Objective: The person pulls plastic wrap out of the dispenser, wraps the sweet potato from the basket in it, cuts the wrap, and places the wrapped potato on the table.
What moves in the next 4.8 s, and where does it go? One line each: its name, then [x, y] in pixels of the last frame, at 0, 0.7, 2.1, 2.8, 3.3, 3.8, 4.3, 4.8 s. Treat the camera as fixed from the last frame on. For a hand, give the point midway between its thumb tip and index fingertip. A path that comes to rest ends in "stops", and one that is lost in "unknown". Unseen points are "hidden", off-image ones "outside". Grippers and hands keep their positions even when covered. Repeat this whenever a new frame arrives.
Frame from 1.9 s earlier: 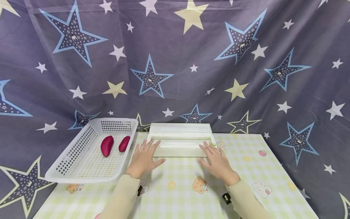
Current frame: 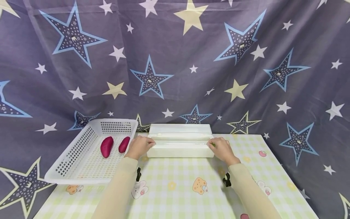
clear plastic wrap sheet: [181, 144] [181, 143] [181, 137] [182, 134] [182, 132] [183, 131] [183, 129] [184, 126]
left hand: [151, 143] [151, 141] [149, 135] [148, 130] [146, 127] [145, 126] [144, 121] [142, 117]
right hand: [203, 144] [203, 143] [206, 137] [209, 132] [211, 129] [213, 127] [216, 123] [219, 119]

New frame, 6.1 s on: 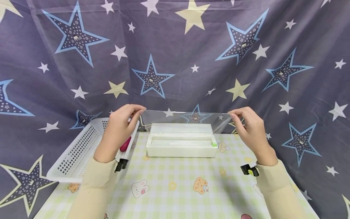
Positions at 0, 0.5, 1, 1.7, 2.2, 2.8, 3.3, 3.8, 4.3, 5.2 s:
clear plastic wrap sheet: [186, 122] [186, 127] [186, 133] [185, 144] [184, 152] [183, 161] [182, 169] [182, 173] [182, 176] [183, 177]
left hand: [140, 111] [140, 117] [143, 126] [146, 137] [148, 149] [148, 169] [148, 183] [148, 193] [150, 189] [153, 172]
right hand: [226, 114] [226, 121] [225, 129] [219, 142] [214, 152] [210, 171] [210, 183] [209, 192] [208, 189] [204, 173]

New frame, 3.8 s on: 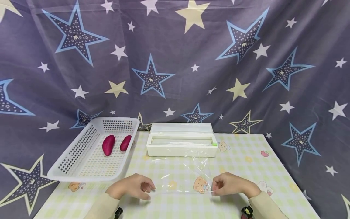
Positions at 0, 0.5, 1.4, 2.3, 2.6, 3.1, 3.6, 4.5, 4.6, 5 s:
left hand: [148, 192] [150, 188] [153, 171] [154, 157] [148, 147] [131, 132] [119, 127] [105, 132] [106, 134] [106, 138]
right hand: [209, 192] [208, 189] [204, 173] [205, 165] [203, 165] [202, 164] [199, 165] [197, 169] [196, 170] [189, 173]

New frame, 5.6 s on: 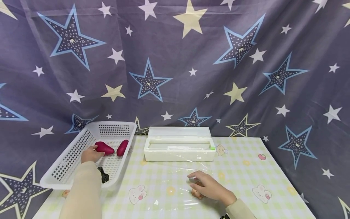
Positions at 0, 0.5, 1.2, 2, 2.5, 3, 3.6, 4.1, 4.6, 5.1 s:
large purple sweet potato: [104, 148] [110, 145] [109, 144] [105, 147] [107, 152] [107, 150] [110, 141] [118, 137] [135, 146] [157, 164]
left hand: [97, 149] [106, 145] [111, 144] [104, 147] [103, 151] [102, 148] [107, 139] [114, 136] [131, 145] [152, 162]
right hand: [185, 180] [185, 180] [186, 180] [187, 180] [188, 180] [187, 179] [188, 176] [184, 173] [181, 169] [179, 169]

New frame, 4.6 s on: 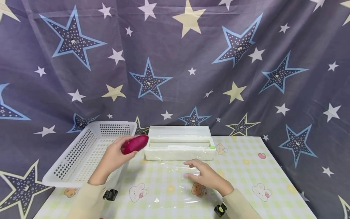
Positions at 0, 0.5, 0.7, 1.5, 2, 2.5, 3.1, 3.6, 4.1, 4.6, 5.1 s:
large purple sweet potato: [135, 145] [156, 162] [164, 167] [176, 174] [181, 180] [183, 185] [184, 191] stops
left hand: [132, 144] [152, 161] [160, 166] [168, 172] [171, 179] [172, 185] [172, 190] [172, 189] [165, 187] [159, 205] [160, 203]
right hand: [180, 168] [178, 168] [177, 168] [179, 172] [184, 177] [185, 184] [185, 189] [185, 188] [192, 187] [201, 200] [201, 202]

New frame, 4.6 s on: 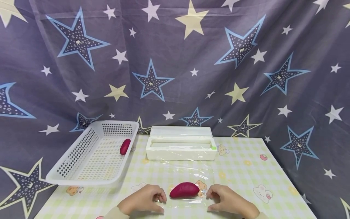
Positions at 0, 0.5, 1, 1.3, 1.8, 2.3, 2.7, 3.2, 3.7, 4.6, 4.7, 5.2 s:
large purple sweet potato: [184, 190] [184, 190] [184, 190] [184, 190] [184, 190] [185, 191] [185, 187] [185, 179] stops
clear plastic wrap sheet: [183, 179] [183, 179] [183, 179] [183, 178] [183, 176] [184, 177] [184, 174] [184, 170] stops
left hand: [161, 204] [161, 203] [161, 202] [162, 198] [166, 188] [166, 189] [167, 183] [167, 176] [167, 171] [179, 179] stops
right hand: [202, 200] [203, 202] [202, 200] [201, 197] [198, 186] [197, 186] [196, 181] [195, 176] [194, 175] [196, 173] [198, 170] [194, 170]

